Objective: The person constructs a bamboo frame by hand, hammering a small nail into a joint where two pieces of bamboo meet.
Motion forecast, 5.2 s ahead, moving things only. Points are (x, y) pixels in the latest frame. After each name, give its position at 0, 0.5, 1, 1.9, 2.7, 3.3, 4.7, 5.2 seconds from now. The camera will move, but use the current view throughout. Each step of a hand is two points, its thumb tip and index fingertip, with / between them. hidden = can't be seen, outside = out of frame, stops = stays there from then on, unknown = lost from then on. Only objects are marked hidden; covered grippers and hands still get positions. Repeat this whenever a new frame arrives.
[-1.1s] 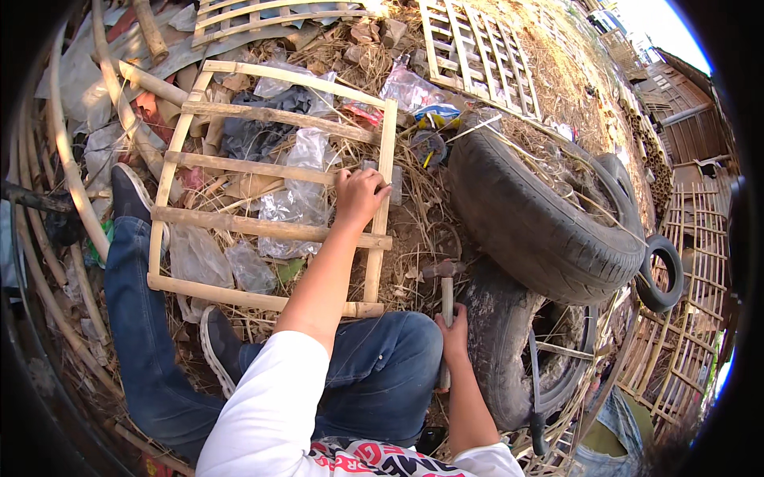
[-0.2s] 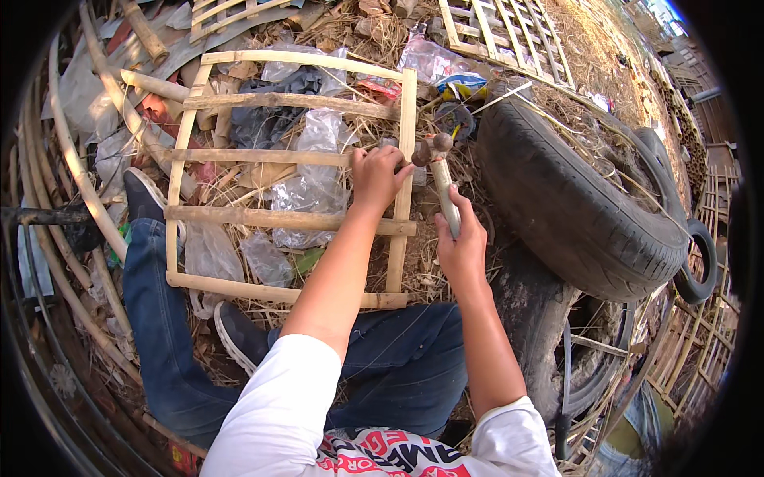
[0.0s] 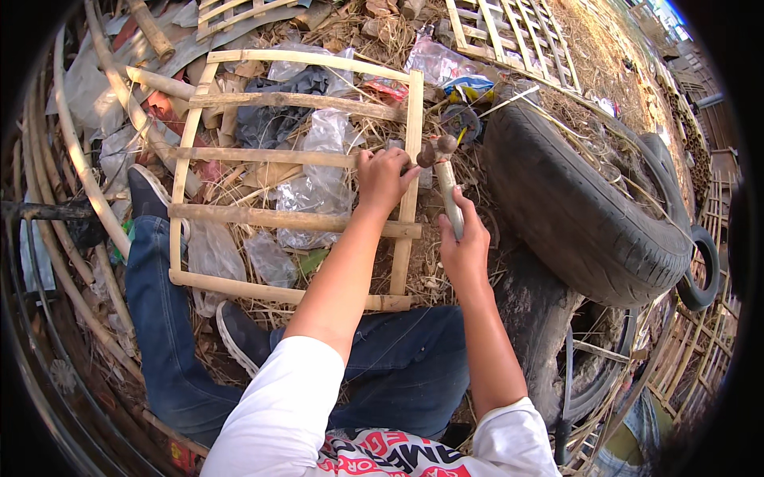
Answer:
hammer with pale wooden handle: (454, 207) (455, 207) (444, 226) (433, 229) (452, 203) (452, 188) stops
right hand: (444, 218)/(454, 192) (446, 216)/(455, 192) (421, 221)/(436, 215) (412, 221)/(426, 215) (445, 199)/(460, 174) (444, 185)/(453, 159) stops

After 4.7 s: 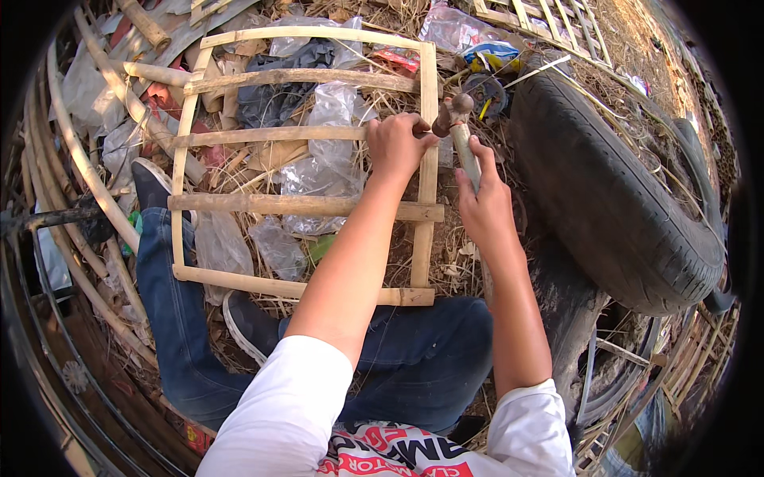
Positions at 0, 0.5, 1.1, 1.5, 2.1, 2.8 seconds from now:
left hand: (436, 143)/(423, 135) (440, 136)/(426, 132) (440, 138)/(426, 134) (437, 135)/(424, 132) (439, 142)/(424, 134) (403, 156)/(415, 124)

